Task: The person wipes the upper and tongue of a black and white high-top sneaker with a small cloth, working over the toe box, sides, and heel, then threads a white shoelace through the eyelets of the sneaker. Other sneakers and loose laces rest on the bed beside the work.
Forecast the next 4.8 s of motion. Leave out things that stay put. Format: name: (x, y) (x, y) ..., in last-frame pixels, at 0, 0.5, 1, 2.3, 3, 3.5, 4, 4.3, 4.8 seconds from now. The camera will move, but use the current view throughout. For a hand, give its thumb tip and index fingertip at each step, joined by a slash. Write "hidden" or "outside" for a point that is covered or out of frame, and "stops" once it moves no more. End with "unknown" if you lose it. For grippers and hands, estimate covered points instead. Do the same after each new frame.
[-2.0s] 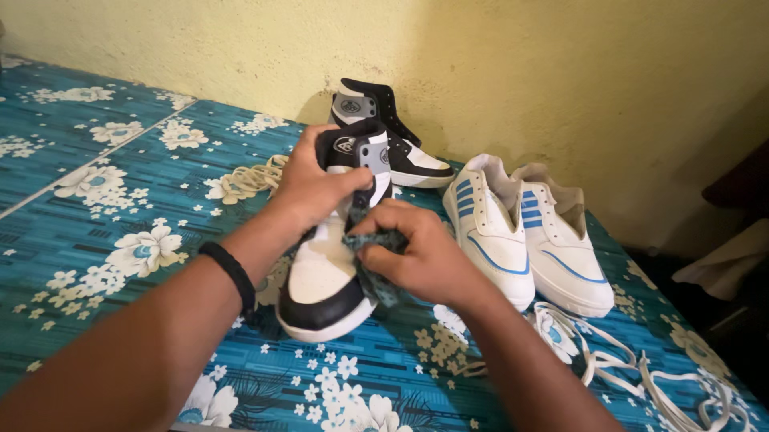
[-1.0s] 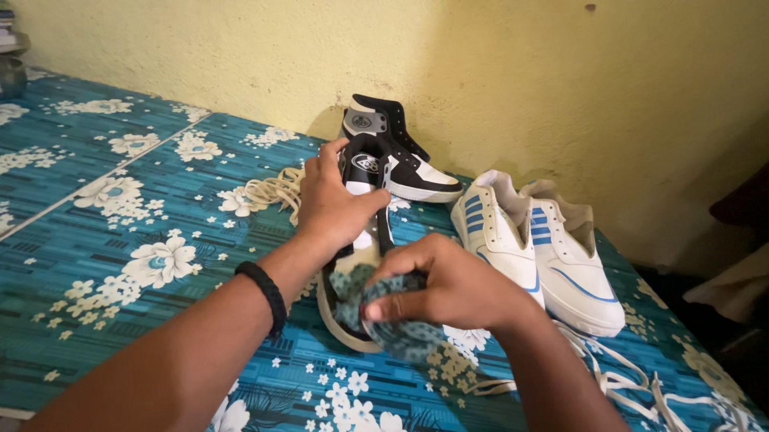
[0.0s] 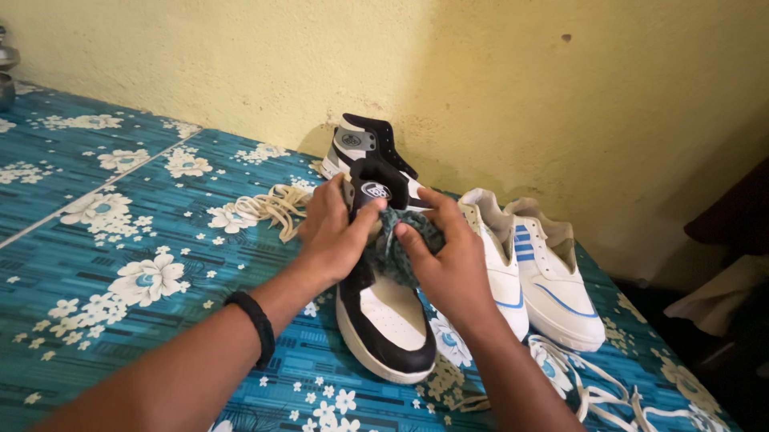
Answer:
black and white high-top sneaker: (382, 276) (380, 277) (379, 270) (429, 258) (423, 254) (429, 225) (428, 218) stops
black and white high-top sneaker: (375, 154) (375, 154) (375, 154) (387, 161) (299, 169) (329, 228) (366, 247) (357, 262) (361, 253)
small teal patterned cloth: (405, 240) (357, 251) (345, 295) (381, 300) (384, 276) (404, 212) (425, 242) (427, 266) (387, 280)
white shoelace: (274, 208) (274, 208) (274, 208) (274, 208) (248, 217) (249, 247) (293, 291) stops
left hand: (376, 207)/(337, 177) (370, 220)/(361, 171) (372, 218)/(349, 178) (391, 200)/(384, 128) (272, 176)/(262, 158) (308, 228)/(307, 209) (365, 236)/(361, 228) (369, 250)/(355, 237) (370, 230)/(365, 217)
right hand: (400, 228)/(420, 194) (355, 285)/(356, 255) (355, 325)/(346, 305) (374, 318)/(380, 302) (380, 294)/(383, 286) (406, 217)/(409, 211) (424, 246)/(431, 236) (424, 271)/(432, 261) (376, 293)/(383, 273)

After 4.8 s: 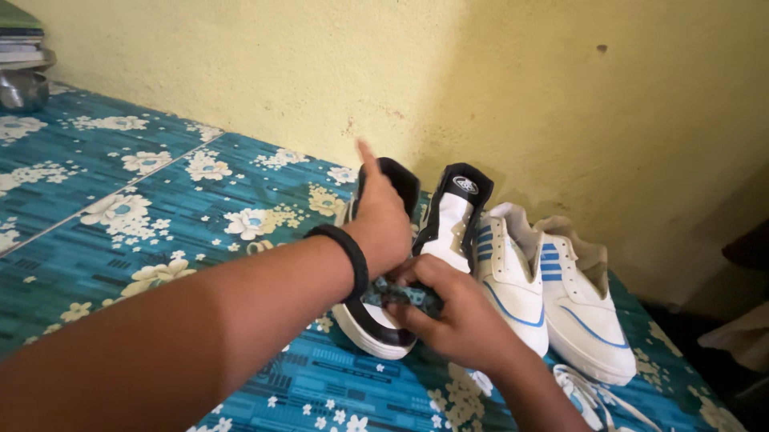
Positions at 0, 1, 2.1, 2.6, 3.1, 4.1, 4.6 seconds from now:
black and white high-top sneaker: (380, 270) (379, 276) (383, 291) (385, 295) (386, 291) (379, 286) (343, 276)
small teal patterned cloth: (402, 295) (403, 366) (393, 299) (389, 328) (370, 370) (413, 311) (365, 286)
left hand: (387, 240)/(382, 226) (424, 225)/(421, 191) (407, 233)/(383, 214) (410, 233)/(382, 208) (411, 233)/(387, 202) (399, 205)/(382, 189) (357, 177)/(375, 199)
right hand: (391, 308)/(399, 287) (395, 385)/(395, 372) (389, 332)/(385, 299) (406, 339)/(384, 311) (390, 400)/(346, 390) (444, 320)/(417, 321) (380, 315)/(379, 308)

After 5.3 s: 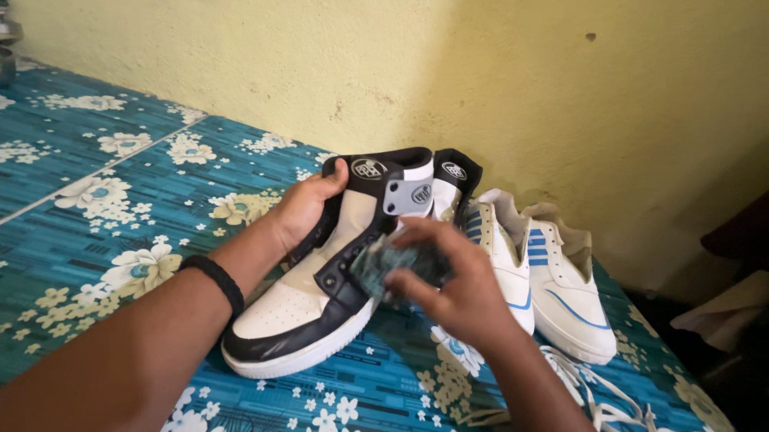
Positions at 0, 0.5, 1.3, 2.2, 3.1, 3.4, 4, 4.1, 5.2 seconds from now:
small teal patterned cloth: (388, 266) (384, 262) (403, 244) (429, 238) (321, 321) (424, 240) (375, 272) (370, 275) (296, 343)
left hand: (344, 161)/(371, 178) (342, 162)/(371, 181) (342, 164)/(360, 192) (342, 168)/(356, 194) (346, 169)/(364, 188) stops
right hand: (394, 282)/(403, 223) (391, 282)/(391, 224) (388, 268)/(410, 244) (425, 245)/(432, 218) (346, 339)/(361, 322) (417, 246)/(433, 237) (370, 284)/(388, 278) (367, 286)/(383, 281) (308, 378)/(287, 339)

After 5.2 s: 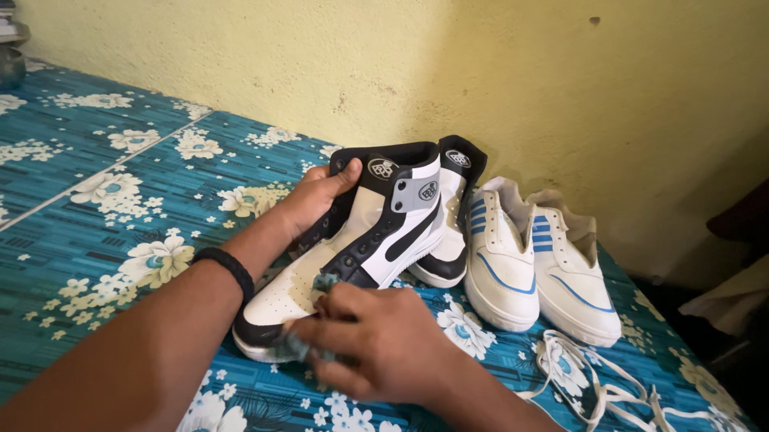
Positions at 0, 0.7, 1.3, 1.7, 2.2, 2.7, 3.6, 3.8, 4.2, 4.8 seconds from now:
black and white high-top sneaker: (345, 252) (345, 250) (345, 251) (342, 256) (387, 260) (373, 291) (369, 296) (364, 291) stops
small teal patterned cloth: (306, 330) (345, 313) (336, 321) (385, 268) (449, 237) (437, 237) (376, 236) (384, 234) (382, 259) (385, 282)
left hand: (356, 162)/(372, 182) (355, 162)/(370, 180) (351, 157)/(378, 176) (355, 157)/(371, 171) (383, 176)/(371, 167) (358, 151)/(370, 160) (335, 147)/(379, 174) (329, 148)/(371, 177) (329, 152)/(365, 175) (324, 158)/(348, 181)
right hand: (319, 363)/(297, 326) (349, 373)/(336, 313) (333, 363)/(330, 322) (371, 293)/(381, 270) (410, 239)/(429, 208) (404, 247)/(414, 230) (385, 287)/(383, 248) (368, 300)/(366, 263) (374, 322)/(368, 283) (384, 333)/(395, 307)

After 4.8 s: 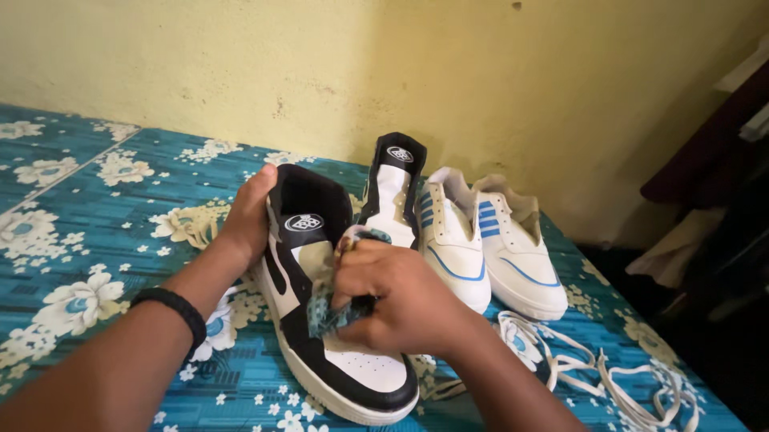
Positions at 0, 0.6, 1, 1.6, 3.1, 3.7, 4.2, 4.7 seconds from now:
black and white high-top sneaker: (330, 294) (325, 295) (337, 295) (333, 291) (336, 287) (339, 283) (342, 275) (313, 298)
small teal patterned cloth: (340, 288) (332, 323) (293, 276) (292, 295) (373, 369) (404, 401) (421, 289) (358, 336)
left hand: (268, 167)/(298, 188) (268, 162)/(302, 184) (280, 166)/(292, 177) (281, 167)/(286, 189) (275, 167)/(286, 191) (277, 169)/(284, 190) (273, 169)/(287, 183) (280, 165)/(311, 172)
right hand: (345, 340)/(353, 313) (352, 344)/(338, 319) (316, 310)/(286, 294) (326, 320)/(284, 316) (399, 372)/(370, 360) (431, 403)/(400, 401) (422, 301)/(410, 286) (364, 337)/(344, 319)

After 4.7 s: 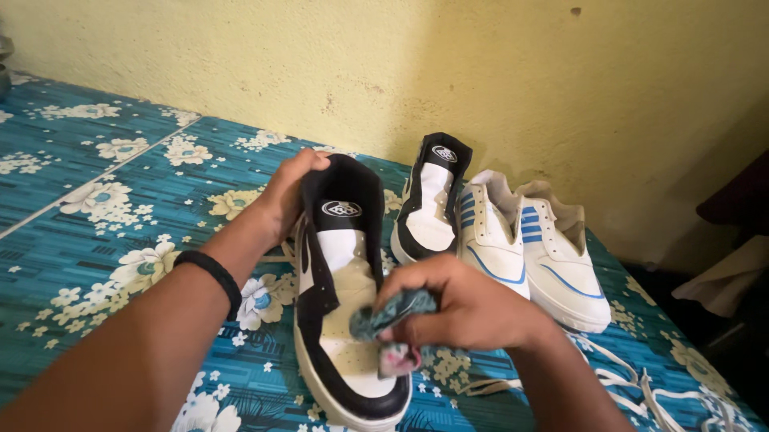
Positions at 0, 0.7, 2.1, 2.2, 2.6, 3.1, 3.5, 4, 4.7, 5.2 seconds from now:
black and white high-top sneaker: (346, 288) (348, 295) (350, 300) (349, 299) (347, 300) (336, 296) (320, 297) (322, 281) (320, 287) (315, 287)
small teal patterned cloth: (392, 326) (381, 269) (375, 339) (375, 333) (379, 362) (376, 274) (358, 275) (359, 217) (396, 208) (453, 178)
left hand: (327, 157)/(354, 166) (335, 162)/(355, 167) (382, 188)/(383, 185) (381, 188)/(382, 185) (377, 181)/(379, 182) (370, 181)/(372, 184) (355, 180)/(365, 184) (347, 188)/(357, 160) (365, 200)/(369, 168) (348, 198)/(360, 176)
right hand: (398, 328)/(379, 308) (381, 293)/(380, 253) (413, 359)/(392, 333) (411, 355)/(391, 328) (421, 372)/(393, 345) (386, 296)/(381, 264) (395, 275)/(374, 257) (373, 229)/(361, 204) (403, 213)/(411, 188) (457, 180)/(486, 156)

